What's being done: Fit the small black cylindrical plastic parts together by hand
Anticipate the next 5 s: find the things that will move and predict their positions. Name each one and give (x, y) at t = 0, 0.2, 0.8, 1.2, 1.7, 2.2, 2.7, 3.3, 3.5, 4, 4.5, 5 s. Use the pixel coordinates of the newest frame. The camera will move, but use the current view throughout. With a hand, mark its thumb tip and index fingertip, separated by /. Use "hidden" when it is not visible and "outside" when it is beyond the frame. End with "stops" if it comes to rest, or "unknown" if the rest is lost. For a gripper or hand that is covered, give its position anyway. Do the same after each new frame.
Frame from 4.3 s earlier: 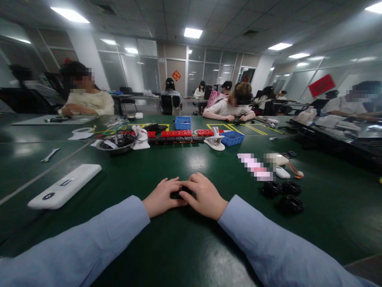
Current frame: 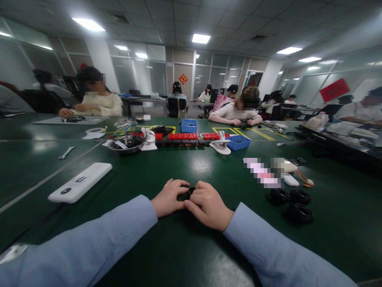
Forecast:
left hand: (188, 205)/(191, 196) (191, 205)/(192, 195) (192, 207)/(192, 196) (192, 207)/(193, 196) (192, 206)/(193, 194) (192, 205)/(192, 193) (192, 204)/(191, 192) (193, 196)/(191, 191) (193, 199)/(189, 189) (195, 200)/(189, 191) (187, 191)/(191, 192) (189, 199)/(185, 191)
right hand: (185, 202)/(193, 211) (187, 195)/(194, 205) (193, 183)/(195, 188) (189, 194)/(189, 191) (189, 195)/(190, 191) (188, 199)/(188, 190) (189, 198)/(187, 188) (195, 192)/(189, 181) (189, 193)/(194, 185) (192, 192)/(191, 186) (195, 195)/(187, 183) (185, 194)/(193, 189)

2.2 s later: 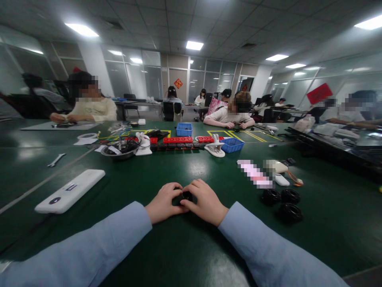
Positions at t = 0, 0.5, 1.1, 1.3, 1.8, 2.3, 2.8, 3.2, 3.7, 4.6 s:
left hand: (187, 209)/(187, 197) (186, 208)/(186, 196) (187, 200)/(186, 195) (187, 203)/(183, 193) (189, 204)/(184, 195) (181, 195)/(186, 196) (183, 203)/(180, 196) (185, 207)/(185, 197) (182, 208)/(186, 201) (186, 212)/(185, 200)
right hand: (182, 203)/(183, 194) (183, 203)/(181, 192) (188, 196)/(183, 185) (183, 197)/(188, 189) (186, 196)/(185, 190) (189, 199)/(180, 187) (180, 198)/(187, 193) (180, 200)/(187, 193) (184, 206)/(179, 200) (186, 189)/(193, 199)

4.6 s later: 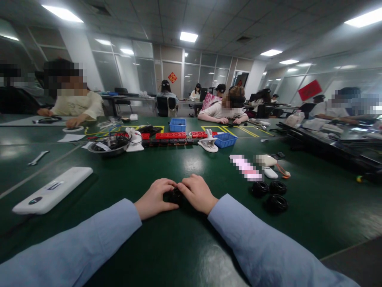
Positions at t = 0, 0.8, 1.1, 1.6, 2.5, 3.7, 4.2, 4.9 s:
right hand: (176, 184)/(184, 194) (173, 196)/(175, 192) (173, 196)/(176, 193) (171, 195)/(174, 183) (172, 197)/(174, 189) unknown

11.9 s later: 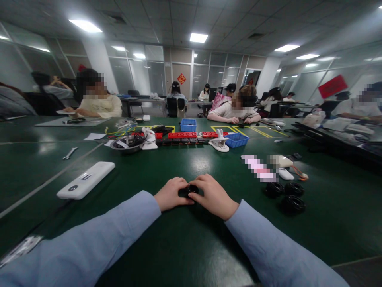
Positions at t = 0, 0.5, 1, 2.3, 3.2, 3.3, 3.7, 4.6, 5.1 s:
left hand: (193, 203)/(191, 192) (191, 201)/(187, 196) (193, 202)/(189, 197) (194, 206)/(188, 198) stops
right hand: (190, 194)/(188, 187) (186, 200)/(181, 198) (187, 192)/(193, 205) (189, 196)/(190, 190) (190, 197)/(190, 189) (190, 196)/(189, 189) (190, 194)/(190, 190) (186, 198)/(189, 205) (191, 186)/(196, 196)

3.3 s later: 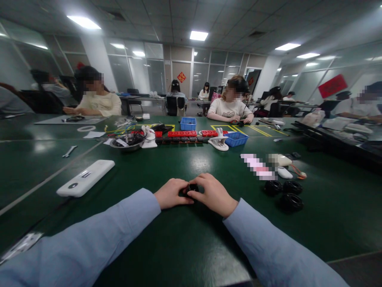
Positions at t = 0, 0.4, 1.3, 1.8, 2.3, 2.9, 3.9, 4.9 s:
right hand: (189, 193)/(189, 187) (189, 192)/(189, 188) (185, 196)/(189, 203) (190, 183)/(196, 194) (192, 183)/(193, 174) (190, 190)/(190, 186) (191, 193)/(188, 188) (184, 196)/(188, 204)

